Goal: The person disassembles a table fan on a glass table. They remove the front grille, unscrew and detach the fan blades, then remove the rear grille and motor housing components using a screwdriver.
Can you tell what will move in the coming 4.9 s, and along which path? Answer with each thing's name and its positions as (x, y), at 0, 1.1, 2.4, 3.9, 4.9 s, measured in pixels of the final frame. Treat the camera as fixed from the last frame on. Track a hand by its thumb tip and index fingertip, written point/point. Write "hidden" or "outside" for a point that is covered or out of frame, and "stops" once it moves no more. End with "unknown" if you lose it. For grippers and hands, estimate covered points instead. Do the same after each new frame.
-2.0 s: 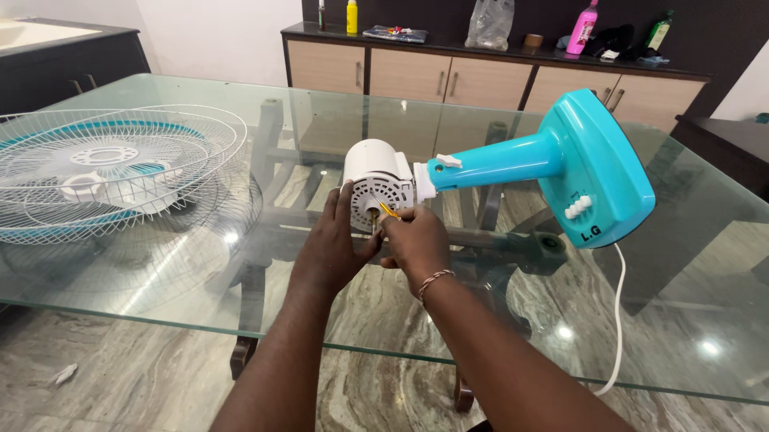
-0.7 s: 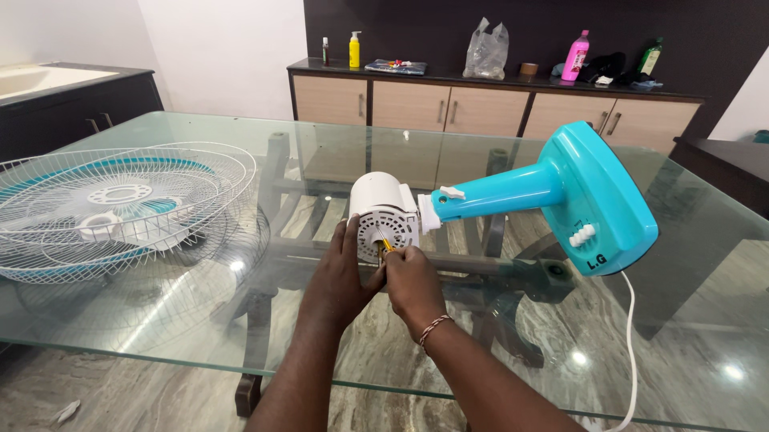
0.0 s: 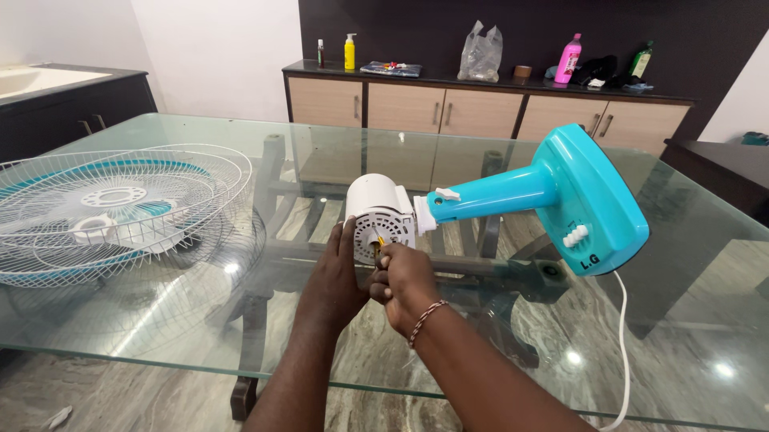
yellow screwdriver: (382, 244) hidden hidden (415, 256) (408, 251)
left hand: (373, 280)/(346, 218) (383, 270)/(345, 220) (381, 275)/(343, 222) (362, 235)/(355, 237) (359, 229)/(353, 231)
right hand: (385, 250)/(388, 255) (387, 267)/(382, 241) (384, 269)/(391, 242) (405, 261)/(411, 264) (399, 250)/(407, 235)

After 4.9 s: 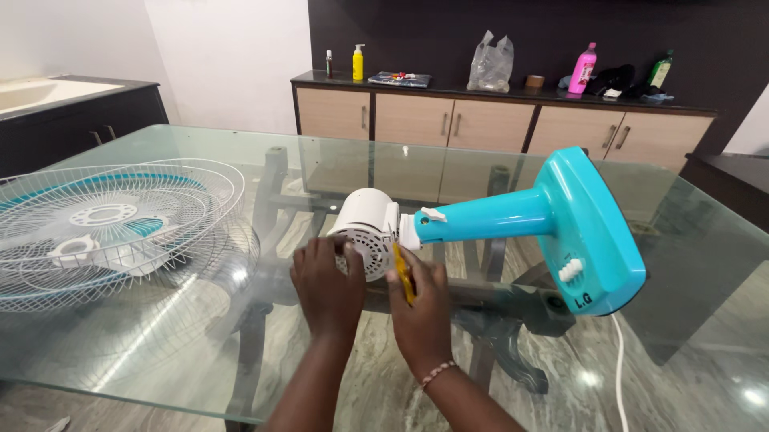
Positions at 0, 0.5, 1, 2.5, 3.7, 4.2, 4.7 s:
yellow screwdriver: (402, 271) (335, 253) (322, 251) (342, 264) (342, 242) stops
left hand: (351, 247)/(345, 249) (322, 251)/(335, 264) (331, 255)/(323, 251) (350, 264)/(340, 252) (350, 248)/(332, 253) (339, 240)/(325, 253) (339, 247)/(329, 262)
right hand: (392, 271)/(402, 254) (333, 267)/(330, 248) (346, 206)/(349, 209) (355, 198)/(349, 204) (352, 198)/(344, 202) stops

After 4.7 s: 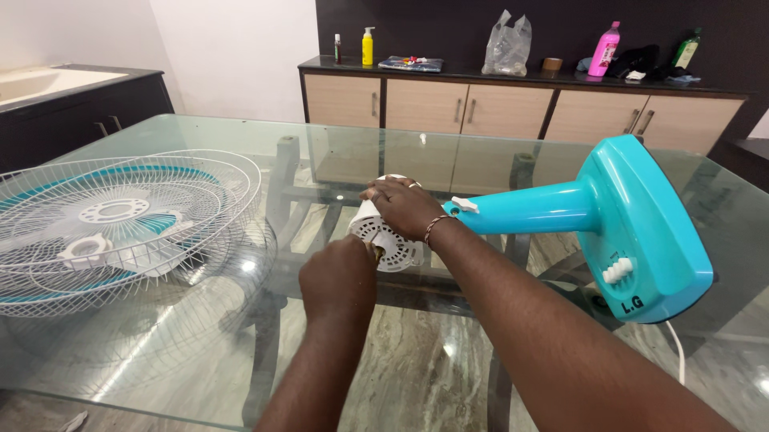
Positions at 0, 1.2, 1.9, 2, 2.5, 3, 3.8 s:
yellow screwdriver: (368, 245) (371, 247) (371, 241) (376, 244) (375, 240) (379, 232) (354, 253)
left hand: (369, 247)/(358, 263) (375, 249)/(353, 245) (376, 246)/(365, 241) (380, 247)/(368, 243) (377, 247)/(361, 241) (385, 237)/(355, 237) (347, 253)/(342, 256)
right hand: (375, 198)/(364, 197) (373, 193)/(363, 196) (374, 186)/(363, 198) (379, 173)/(358, 201) (380, 171)/(360, 198) (378, 173)/(359, 198) (373, 175)/(359, 196)

